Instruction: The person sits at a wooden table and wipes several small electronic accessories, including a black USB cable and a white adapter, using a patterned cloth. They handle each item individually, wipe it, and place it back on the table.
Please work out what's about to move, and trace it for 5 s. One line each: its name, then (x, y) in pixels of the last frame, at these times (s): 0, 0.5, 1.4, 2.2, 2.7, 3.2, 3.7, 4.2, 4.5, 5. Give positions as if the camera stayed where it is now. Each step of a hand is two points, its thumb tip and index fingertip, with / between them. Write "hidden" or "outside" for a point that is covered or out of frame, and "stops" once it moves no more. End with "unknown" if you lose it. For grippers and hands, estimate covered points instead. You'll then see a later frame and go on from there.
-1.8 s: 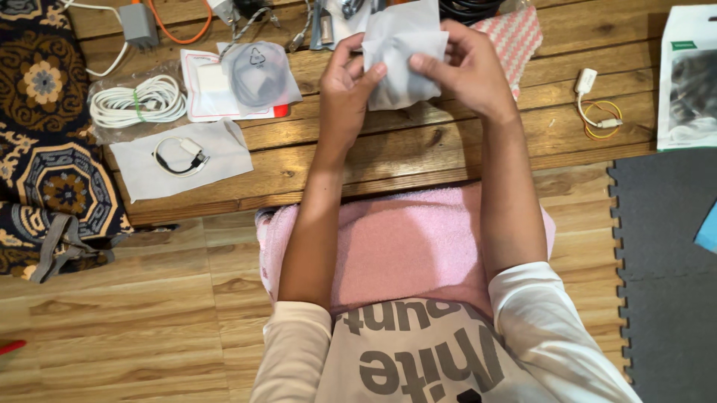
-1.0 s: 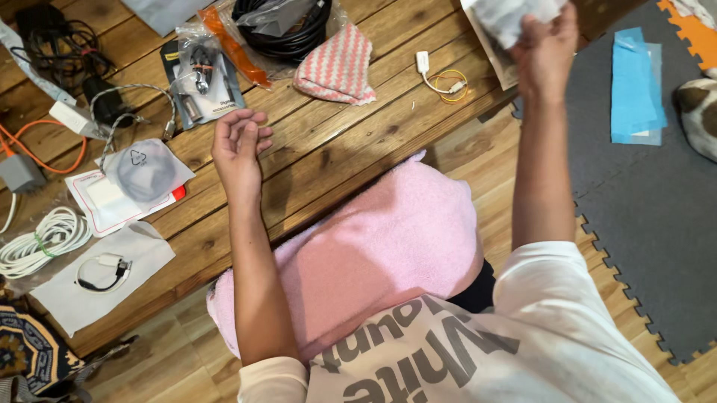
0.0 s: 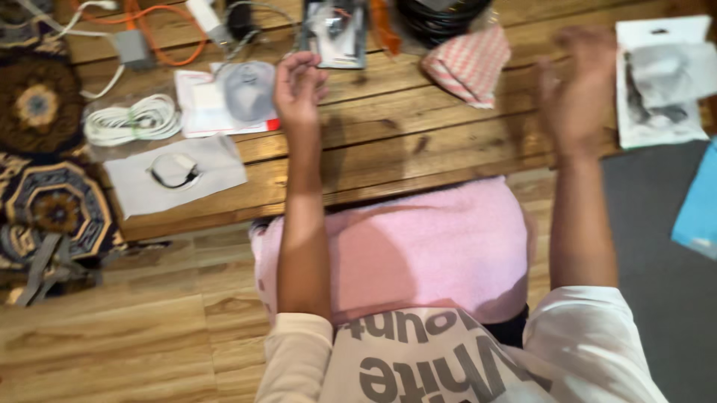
small clear plastic bag: (335, 22) (325, 31) (370, 47) (365, 59) (370, 66) (375, 69) (372, 71) stops
black USB cable: (335, 20) (328, 30) (360, 76) hidden hidden hidden hidden (341, 87) (347, 89) (355, 85)
left hand: (312, 67)/(310, 55) (312, 69)/(305, 52) (346, 81)/(337, 49) (390, 75)/(383, 76) (384, 77)/(379, 88) (385, 80)/(381, 90) (381, 78)/(377, 84) (385, 85)/(378, 89) (387, 91)/(380, 95) (401, 104)/(395, 96)
right hand: (550, 68)/(558, 48) (324, 60)/(319, 29) (413, 65)/(413, 56) (397, 81)/(392, 70) (392, 88)/(389, 79) (395, 86)/(400, 70) (392, 92)/(389, 85) (394, 85)/(398, 85) (406, 72)/(412, 74) (406, 90)/(391, 61)

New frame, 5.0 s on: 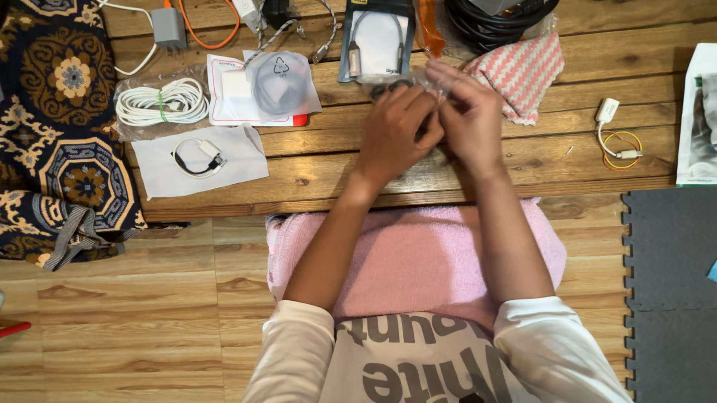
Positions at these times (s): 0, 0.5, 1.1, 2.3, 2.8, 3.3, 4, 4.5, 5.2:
small clear plastic bag: (410, 84) (428, 81) (387, 76) (429, 115) stops
black USB cable: (390, 88) (419, 85) (421, 77) (432, 71) (421, 75) (425, 87) (415, 96) (427, 91) (444, 85)
orange rubber band: hidden (411, 85) (423, 79) (436, 71) (425, 72) (429, 88) (563, 46) (500, 56) (677, 86)
left hand: (437, 115)/(431, 107) (387, 67)/(402, 42) (347, 58)/(365, 54) (423, 99)/(409, 61) (414, 81)/(415, 76) (420, 81)/(418, 86) (413, 111)/(413, 73) (417, 117)/(430, 73) (432, 91)/(446, 77)
right hand: (443, 100)/(431, 68) (448, 86)/(445, 70) (448, 98)/(451, 84) (455, 89)/(456, 83) (444, 94)/(443, 94) (443, 93)/(443, 84) (551, 42)/(550, 50) (516, 55)/(519, 49) (669, 94)/(677, 84)

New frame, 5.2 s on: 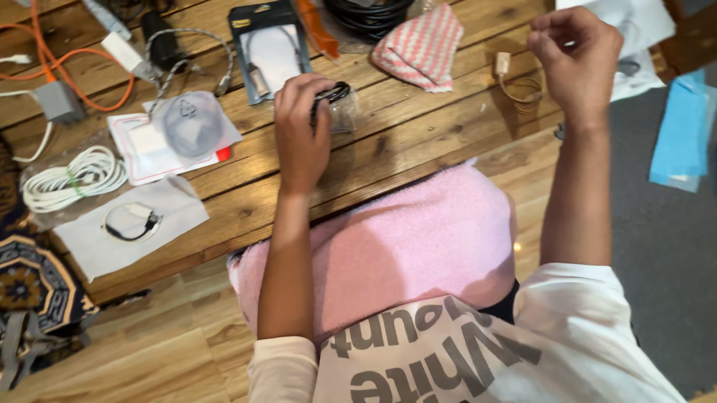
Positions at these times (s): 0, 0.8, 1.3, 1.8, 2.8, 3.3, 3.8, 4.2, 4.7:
black USB cable: (330, 94) (340, 96) (321, 101) (290, 120) hidden hidden (285, 130) stops
orange rubber band: (536, 34) (525, 96) stops
clear bag with white accessory: hidden hidden hidden hidden (326, 86) (315, 85) (269, 68) (291, 66) (332, 69)
left hand: (323, 102)/(330, 85) (323, 102)/(331, 89) (317, 102)/(321, 88) (304, 104)/(307, 89) (314, 97)/(309, 100) (352, 128)/(330, 110) (302, 93)/(301, 96) (327, 100)/(320, 97) (284, 87)/(274, 65)
right hand: (537, 41)/(539, 31) (548, 82)/(555, 67) (433, 37)/(436, 24) outside (355, 55)/(345, 58) (365, 49)/(351, 45) (323, 91)/(316, 59) (328, 97)/(306, 73) (350, 72)/(346, 54)

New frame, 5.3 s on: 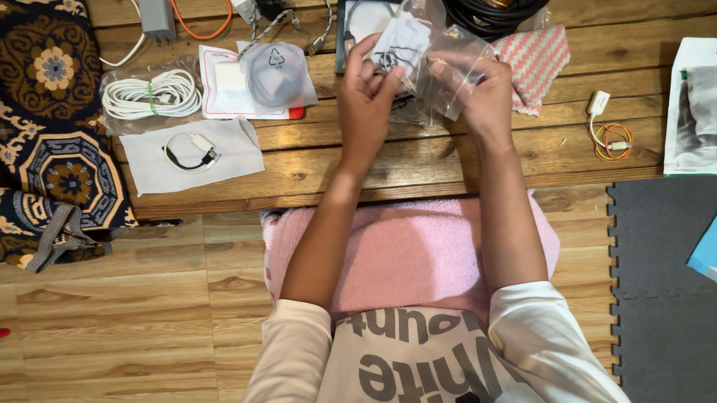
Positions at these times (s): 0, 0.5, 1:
clear bag with white accessory: (423, 56) (424, 54) (348, 31)
left hand: (402, 71)/(384, 36) (394, 66)/(382, 39) (332, 56)/(314, 47)
right hand: (434, 70)/(436, 58) (440, 70)/(441, 67) (462, 82)/(462, 80)

